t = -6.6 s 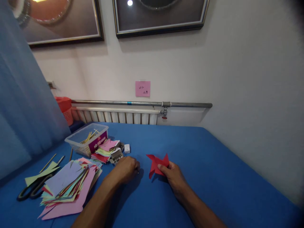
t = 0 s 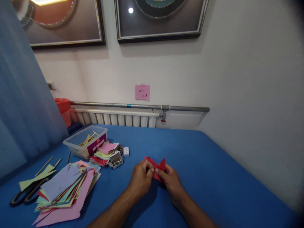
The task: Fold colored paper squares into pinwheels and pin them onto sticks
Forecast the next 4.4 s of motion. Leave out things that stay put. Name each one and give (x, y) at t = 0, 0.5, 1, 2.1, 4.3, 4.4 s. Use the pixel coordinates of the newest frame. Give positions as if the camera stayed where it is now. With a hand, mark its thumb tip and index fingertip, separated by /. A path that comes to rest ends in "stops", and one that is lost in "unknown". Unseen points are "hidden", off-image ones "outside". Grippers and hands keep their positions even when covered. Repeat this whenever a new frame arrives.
left hand: (151, 169)/(152, 172) (151, 169)/(152, 171) (152, 162)/(149, 157) (155, 170)/(151, 162) (100, 126)/(98, 126) (96, 127)/(94, 127)

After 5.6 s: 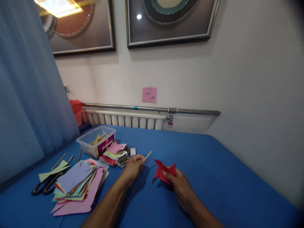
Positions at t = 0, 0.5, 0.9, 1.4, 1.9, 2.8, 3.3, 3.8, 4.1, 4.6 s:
thin wooden stick: (147, 156) (154, 173) stops
left hand: (146, 160)/(145, 161) (154, 174)/(152, 176) (155, 174)/(152, 177) (155, 174)/(152, 177) (156, 174)/(153, 177) (155, 174)/(153, 178) (157, 174)/(153, 178) stops

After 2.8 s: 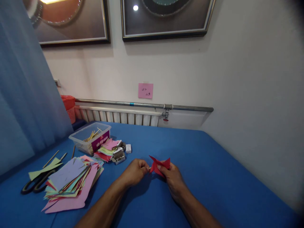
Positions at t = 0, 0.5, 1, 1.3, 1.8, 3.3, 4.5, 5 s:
red paper pinwheel: (160, 166) (160, 165) (159, 164) (159, 164) (157, 164) (158, 165) (146, 149) (147, 147)
left hand: (150, 169)/(148, 172) (152, 168)/(148, 173) (152, 168)/(148, 172) (152, 168)/(149, 172) (152, 168)/(150, 172) (151, 172)/(149, 174) (150, 161)/(147, 163) (153, 163)/(149, 164)
right hand: (157, 165)/(157, 164) (157, 164)/(158, 164) (157, 163)/(158, 162) (157, 163)/(159, 162) (156, 163)/(159, 162) (157, 164)/(159, 164) (148, 173)/(149, 176) (151, 171)/(152, 176)

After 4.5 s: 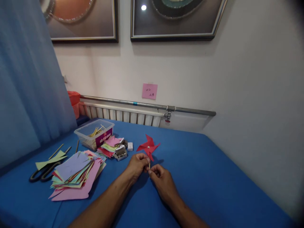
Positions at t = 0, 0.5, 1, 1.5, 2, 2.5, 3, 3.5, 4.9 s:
red paper pinwheel: (149, 148) (149, 145) (151, 145) (153, 146) (176, 138) stops
small metal thumbtack: (149, 147) (149, 146) (151, 146) (152, 146) (176, 138) (178, 137) hidden hidden hidden
thin wooden stick: (150, 165) (151, 162) (153, 161) (155, 162) (178, 148) stops
left hand: (152, 159)/(149, 162) (154, 161)/(150, 163) (157, 164)/(152, 167) (156, 164)/(152, 169) (153, 169)/(153, 173) (153, 170)/(152, 175) (153, 169)/(153, 174) (148, 159)/(147, 167) (76, 172)/(77, 172)
right hand: (149, 171)/(150, 174) (152, 169)/(153, 174) (154, 171)/(155, 175) (156, 170)/(156, 175) (179, 154)/(177, 157) (181, 150)/(180, 152) (180, 149)/(181, 152) (156, 160)/(156, 169) (140, 176)/(144, 186)

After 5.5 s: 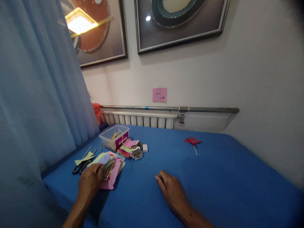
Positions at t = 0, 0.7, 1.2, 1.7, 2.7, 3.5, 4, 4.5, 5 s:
lavender paper square: (105, 160) (157, 147) (173, 157) (170, 164) (172, 164) (174, 164) stops
left hand: (102, 165)/(104, 166) (152, 143)/(149, 146) (167, 160)/(170, 164) (164, 155)/(162, 155) (168, 156)/(163, 158) (163, 156)/(168, 158) (166, 160)/(171, 163) stops
right hand: (156, 175)/(160, 184) (169, 159)/(166, 165) (173, 158)/(169, 159) (175, 159)/(172, 162) (171, 161)/(168, 161) (171, 161)/(169, 161) (174, 158)/(170, 161) (173, 161)/(171, 160) (172, 161)/(171, 162)

